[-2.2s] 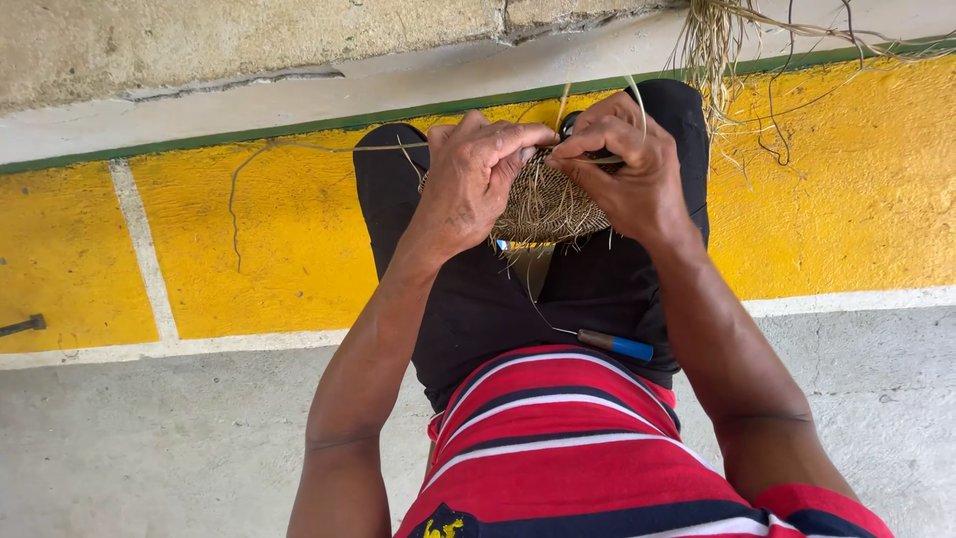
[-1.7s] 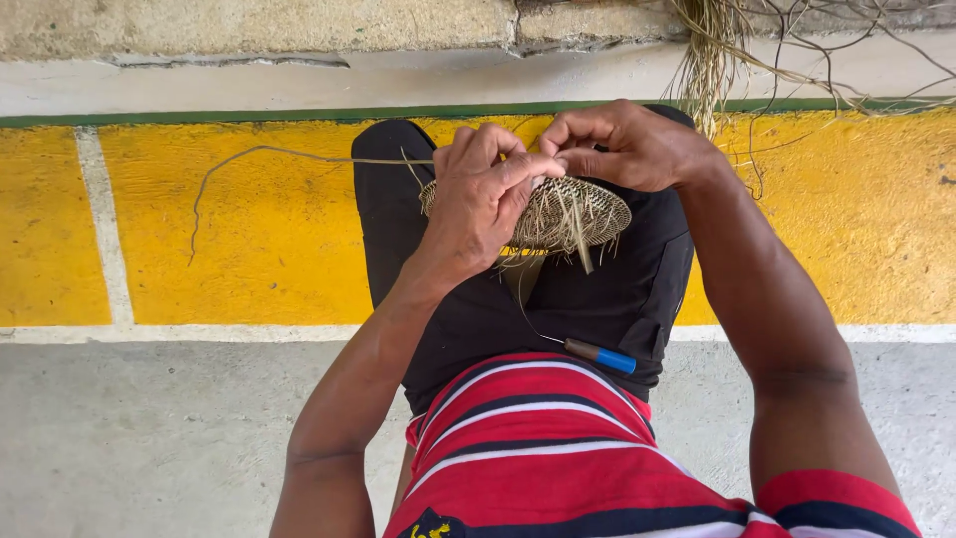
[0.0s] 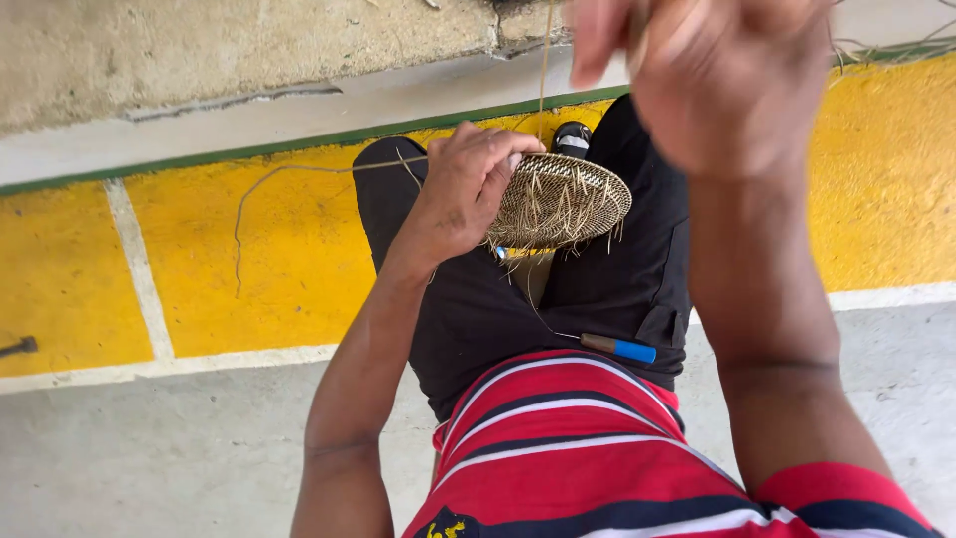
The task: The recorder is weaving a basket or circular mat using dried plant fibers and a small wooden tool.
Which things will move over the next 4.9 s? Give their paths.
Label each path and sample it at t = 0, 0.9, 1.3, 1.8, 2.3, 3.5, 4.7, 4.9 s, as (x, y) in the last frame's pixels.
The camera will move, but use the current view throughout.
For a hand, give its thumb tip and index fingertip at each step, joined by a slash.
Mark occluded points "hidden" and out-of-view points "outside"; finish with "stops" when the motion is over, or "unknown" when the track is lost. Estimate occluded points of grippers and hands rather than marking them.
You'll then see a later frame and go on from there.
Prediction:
round woven fiber basket: (538, 200) (517, 205) (523, 207) (518, 213) (528, 209) (534, 220) stops
thin pale weaving fiber strand: (544, 67) (573, 63) (567, 129) (548, 228) (536, 191) hidden (573, 173) (545, 139)
left hand: (514, 161)/(536, 147) (512, 161)/(533, 143) (513, 173)/(534, 151) (518, 192)/(538, 177) (518, 172)/(536, 160) (500, 198)/(494, 166) (527, 254)/(523, 233) (531, 239)/(529, 219)
right hand: (588, 61)/(595, 64) (546, 166)/(550, 157) (561, 160)/(546, 145) (543, 147)/(541, 149) (557, 139)/(551, 132) unknown

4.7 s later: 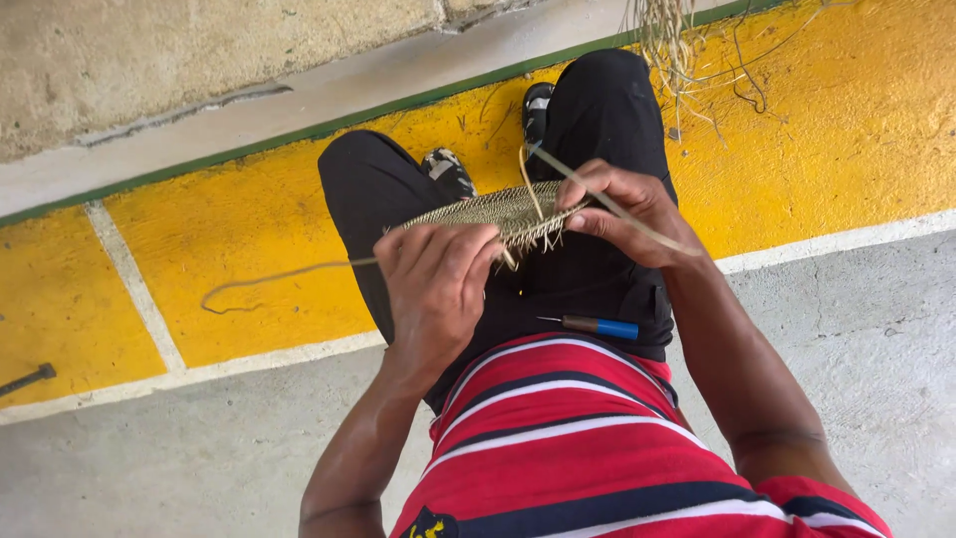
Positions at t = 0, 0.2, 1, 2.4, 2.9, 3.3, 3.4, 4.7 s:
round woven fiber basket: (496, 218) (502, 219) (485, 207) (486, 168) (481, 174) (480, 174) (480, 175) (483, 167)
thin pale weaving fiber strand: (541, 155) (504, 123) (482, 68) (542, 47) (543, 19) (563, 13) (564, 17) (516, 52)
left hand: (499, 251)/(491, 230) (500, 236)/(494, 215) (496, 192)/(445, 191) (479, 121)/(519, 95) (482, 111)/(511, 96) (481, 111)/(511, 96) (482, 111)/(512, 96) (497, 137)/(473, 96)
right hand: (572, 227)/(567, 210) (558, 224)/(554, 202) (546, 191)/(538, 178) (649, 100)/(644, 75) (549, 111)/(563, 103) (538, 110)/(552, 112) (533, 116)/(546, 117) (603, 312)/(601, 286)

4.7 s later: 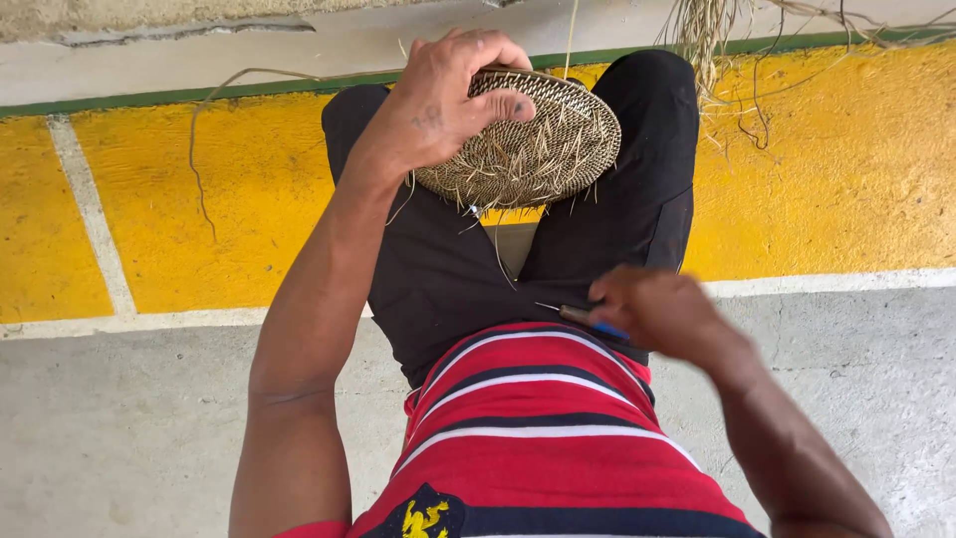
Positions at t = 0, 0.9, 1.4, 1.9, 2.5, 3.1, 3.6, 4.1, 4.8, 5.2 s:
round woven fiber basket: (515, 142) (531, 160) (533, 162) (532, 164) (531, 167) (537, 179) (535, 172) (536, 174) (529, 130) (521, 163)
blue-handled awl: (592, 320) (594, 226) (592, 198) (595, 217) (585, 216) (595, 243) (599, 226) (585, 206) (585, 315) (574, 318)
thin pale weaving fiber strand: (572, 33) (566, 67) (550, 67) (555, 74) (557, 81) (568, 93) (562, 88) (563, 89) (546, 72) (537, 64)
left hand: (537, 113)/(519, 70) (542, 168)/(541, 135) (544, 175)/(529, 136) (546, 177)/(533, 141) (549, 178)/(537, 145) (563, 185)/(547, 158) (556, 181)/(539, 151) (554, 189)/(540, 161) (551, 89)/(525, 46) (532, 147)/(517, 106)
right hand: (598, 310)/(600, 286) (594, 207)/(572, 174) (579, 216)/(577, 156) (574, 217)/(571, 161) (569, 226)/(566, 165) (585, 228)/(573, 181) (580, 230)/(576, 181) (574, 223)/(570, 175) (594, 298)/(600, 287) (563, 90)/(546, 94)

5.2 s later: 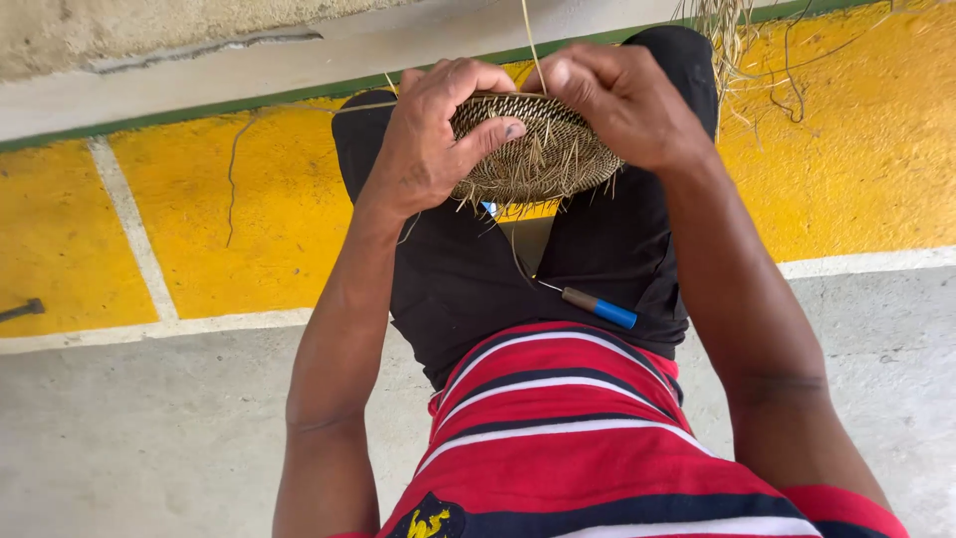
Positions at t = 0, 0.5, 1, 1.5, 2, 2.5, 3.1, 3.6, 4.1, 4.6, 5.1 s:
round woven fiber basket: (520, 149) (536, 168) (518, 168) (514, 171) (512, 172) (518, 180) (525, 174) (530, 169) (523, 168) (516, 166) (511, 166)
thin pale weaving fiber strand: (530, 42) (599, 24) (574, 40) (569, 31) (601, 16) (555, 186) (550, 148) (567, 97) (597, 8) outside outside
left hand: (529, 132)/(511, 90) (542, 116)/(524, 96) (523, 108)/(537, 98) (511, 121)/(551, 91) (512, 124)/(551, 92) (518, 149)/(558, 120) (522, 132)/(557, 109) (526, 122)/(554, 110) (512, 121)/(545, 100) (502, 112)/(537, 83) (515, 101)/(541, 81)
right hand: (560, 68)/(543, 74) (568, 70)/(579, 91) outside/(610, 10) (586, 117)/(606, 79) (570, 118)/(577, 118) (561, 113)/(549, 108) (552, 89)/(547, 98) unknown

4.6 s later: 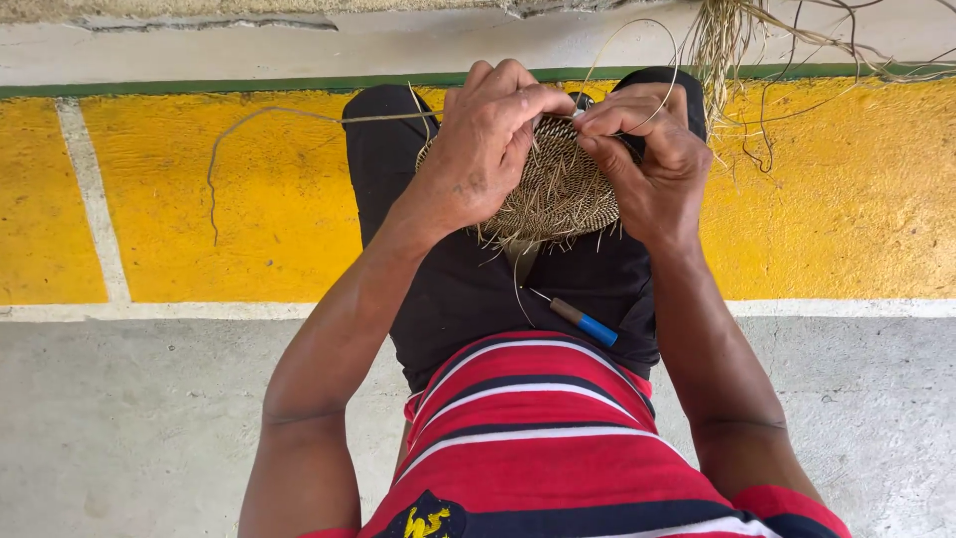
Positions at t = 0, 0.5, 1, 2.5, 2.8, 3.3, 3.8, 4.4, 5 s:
round woven fiber basket: (538, 179) (532, 180) (548, 193) (573, 186) (562, 189) (551, 190) (550, 200) (555, 210) (547, 213)
thin pale weaving fiber strand: (645, 21) (641, 20) (560, 207) hidden (634, 8) (628, 44) (615, 97) (597, 130) (582, 137)
left hand: (530, 127)/(568, 104) (544, 119)/(573, 103) (543, 160)/(577, 138) (552, 133)/(571, 108) (547, 133)/(569, 116) (554, 124)/(573, 112) (548, 149)/(570, 130) (545, 168)/(566, 145) (540, 165)/(563, 145)
right hand: (576, 139)/(589, 131) (575, 134)/(588, 122) (577, 133)/(569, 121) unknown

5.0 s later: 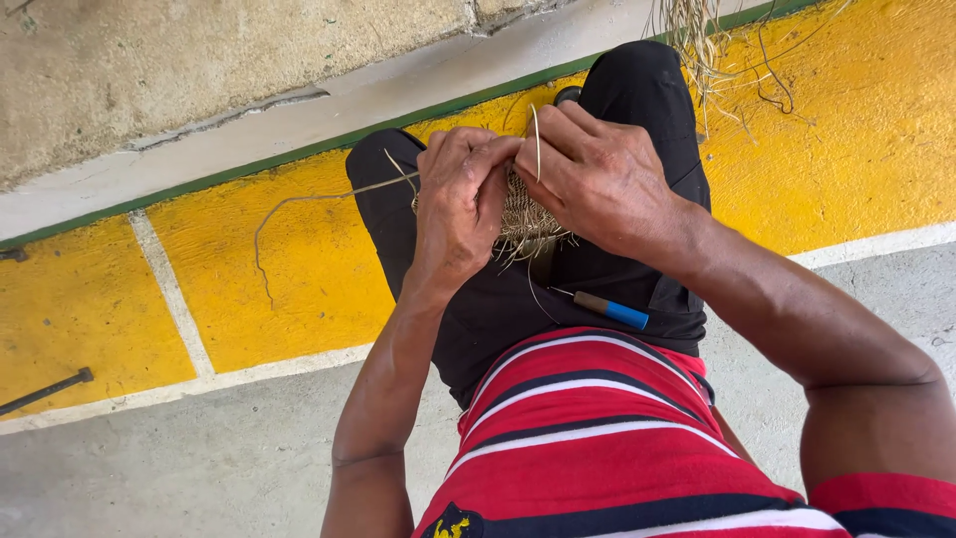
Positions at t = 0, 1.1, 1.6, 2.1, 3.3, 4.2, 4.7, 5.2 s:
round woven fiber basket: (523, 209) (538, 211) (533, 172) (535, 170) (492, 229) (505, 201) (502, 189) (497, 184)
thin pale weaving fiber strand: (536, 129) (534, 123) (467, 105) (437, 70) (538, 145) (523, 73) (538, 124) (576, 61)
left hand: (504, 167)/(517, 142) (512, 205)/(527, 177) (493, 158)/(509, 135) (507, 179)/(503, 149) (500, 245)/(443, 249) (523, 185)/(512, 171) (517, 161)/(523, 148) (509, 141)/(533, 118)
right hand: (527, 176)/(531, 158) (550, 79)/(543, 83) (421, 13)/(453, 30) outside (570, 242)/(549, 223) (558, 164)/(551, 129) (558, 86)/(552, 109) (565, 147)/(577, 127)

